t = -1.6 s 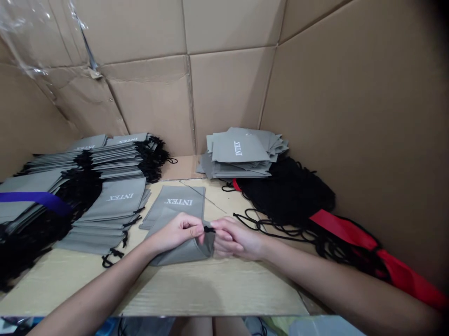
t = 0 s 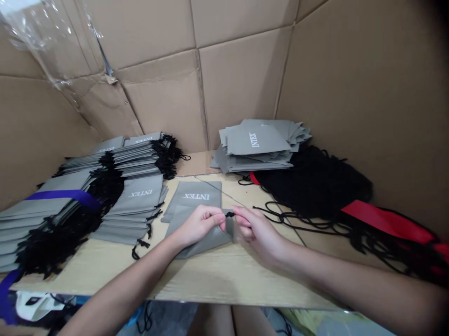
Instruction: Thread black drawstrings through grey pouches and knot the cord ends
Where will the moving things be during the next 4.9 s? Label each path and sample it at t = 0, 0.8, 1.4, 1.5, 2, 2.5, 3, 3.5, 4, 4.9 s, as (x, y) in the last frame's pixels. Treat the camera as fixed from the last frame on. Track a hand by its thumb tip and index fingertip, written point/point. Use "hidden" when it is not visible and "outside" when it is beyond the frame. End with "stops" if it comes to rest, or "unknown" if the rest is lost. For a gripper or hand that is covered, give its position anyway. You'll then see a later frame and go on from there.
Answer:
grey INTEX pouch with black drawstring: (202, 239) (196, 230) (194, 230) (192, 230) (188, 230) (163, 233) (142, 226) (161, 218) (194, 245) (196, 249)
left hand: (227, 215)/(222, 231) (236, 223)/(234, 236) (220, 210)/(222, 217) (219, 209)/(221, 213) (220, 218)/(224, 219) (141, 173)/(152, 190) (159, 122)/(174, 143) (168, 145)/(179, 159) (177, 169)/(187, 192) (214, 207)/(214, 213)
right hand: (231, 206)/(245, 222) (233, 215)/(243, 227) (230, 203)/(237, 220) (229, 203)/(235, 220) (227, 202)/(228, 224) (224, 210)/(213, 241) (228, 229)/(215, 226) (225, 234)/(219, 230) (221, 218)/(231, 229) (235, 191)/(239, 201)

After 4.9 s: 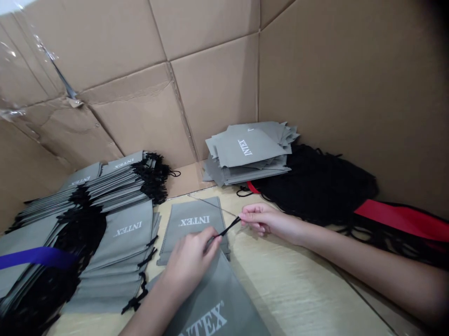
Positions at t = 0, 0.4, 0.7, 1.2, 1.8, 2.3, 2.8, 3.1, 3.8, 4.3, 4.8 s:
grey INTEX pouch with black drawstring: (207, 308) (204, 310) (210, 311) (209, 314) (211, 311) (214, 305) (214, 305) (209, 305) (212, 301) (213, 299) (220, 294)
left hand: (218, 239)/(219, 246) (219, 232)/(211, 248) (225, 238)/(214, 253) (224, 236)/(215, 252) (222, 235)/(219, 252) (220, 237)/(225, 247) (225, 241)/(229, 251) (230, 243)/(234, 254) (228, 241)/(230, 251) (226, 235)/(226, 250) (237, 251)/(238, 258)
right hand: (239, 214)/(244, 224) (239, 215)/(238, 218) (235, 247)/(235, 254) (232, 247)/(236, 261) (236, 222)/(242, 232) (238, 221)/(247, 229) (241, 217)/(258, 228) (244, 212)/(258, 227) (242, 207)/(252, 222) (242, 205)/(255, 218) unknown

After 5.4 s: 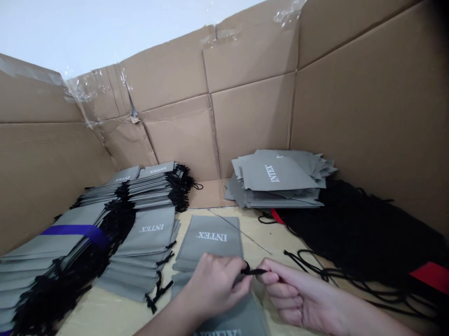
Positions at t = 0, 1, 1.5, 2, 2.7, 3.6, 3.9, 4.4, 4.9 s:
grey INTEX pouch with black drawstring: (232, 317) (230, 316) (246, 315) (253, 326) (247, 324) outside outside outside outside
left hand: (247, 279)/(244, 275) (245, 255)/(244, 281) (242, 259)/(240, 260) (248, 276)/(247, 262) (252, 279)/(244, 258) (261, 316)/(251, 299) (259, 285)/(241, 276) (259, 283)/(243, 277) (255, 290)/(243, 284)
right hand: (256, 260)/(274, 279) (243, 280)/(240, 264) (251, 267)/(253, 271) (253, 273)/(246, 279) (255, 277)/(247, 287) (254, 294)/(256, 304) (250, 270)/(246, 270) (251, 274)/(251, 276) (255, 279)/(257, 284)

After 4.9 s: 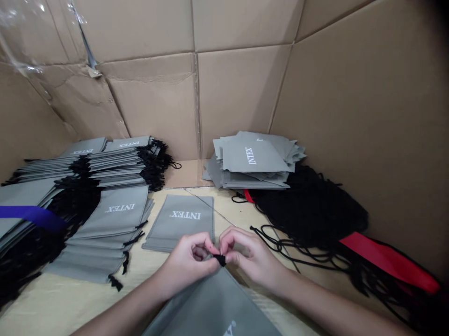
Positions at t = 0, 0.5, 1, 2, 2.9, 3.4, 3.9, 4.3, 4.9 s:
grey INTEX pouch with black drawstring: (214, 310) (215, 313) (227, 313) (212, 308) (198, 315) (203, 310) (213, 307) (208, 304) (217, 310)
left hand: (221, 262)/(211, 258) (220, 263)/(213, 258) (212, 261)/(225, 258) (218, 249)/(218, 249) (217, 257)/(215, 257) (216, 250)/(213, 249) (213, 245)/(217, 245) (213, 248)/(223, 252) (221, 251)/(213, 253)
right hand: (223, 253)/(224, 257) (223, 257)/(223, 259) (220, 246)/(225, 249) (224, 240)/(228, 258) (226, 257)/(233, 268) (222, 252)/(230, 262) (222, 242)/(232, 254) (223, 240)/(234, 254) (219, 259)/(221, 257)

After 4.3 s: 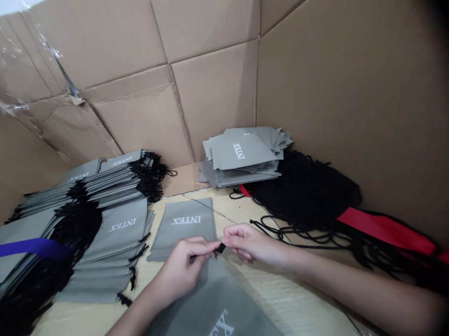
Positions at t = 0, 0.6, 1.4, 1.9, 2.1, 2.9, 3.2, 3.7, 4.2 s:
grey INTEX pouch with black drawstring: (214, 306) (224, 311) (205, 311) (211, 304) (210, 306) (205, 325) (216, 321) (222, 316) (220, 317)
left hand: (213, 249)/(224, 252) (222, 251)/(215, 255) (222, 257)/(215, 266) (224, 263)/(223, 279) (222, 270)/(211, 289) (222, 252)/(227, 276) (217, 243)/(216, 259) (219, 251)/(219, 248) (215, 250)/(218, 246)
right hand: (221, 239)/(234, 251) (220, 259)/(223, 257) (222, 255)/(226, 258) (225, 277)/(229, 263) (230, 287)/(236, 271) (221, 254)/(222, 250) (226, 224)/(221, 232) (222, 239)/(223, 254) (222, 248)/(227, 258)

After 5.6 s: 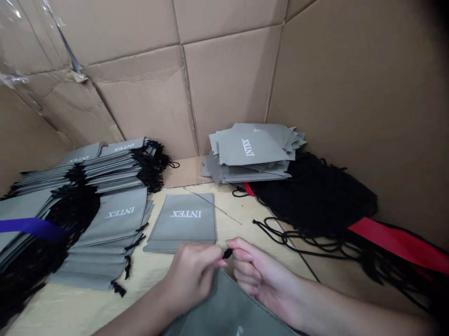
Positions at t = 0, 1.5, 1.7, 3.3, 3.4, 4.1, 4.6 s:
grey INTEX pouch with black drawstring: (224, 313) (237, 313) (217, 320) (192, 200) (144, 167) (118, 224) (122, 221)
left hand: (219, 257)/(209, 273) (226, 248)/(219, 264) (227, 255)/(223, 274) (147, 208)/(153, 188) (110, 202)/(109, 176) (107, 241)/(117, 226) (236, 241)/(247, 235)
right hand: (230, 240)/(246, 257) (219, 253)/(221, 256) (221, 257)/(232, 269) (234, 207)/(229, 206) (238, 204)/(232, 211) (258, 216)/(256, 216) (260, 228)/(256, 226)

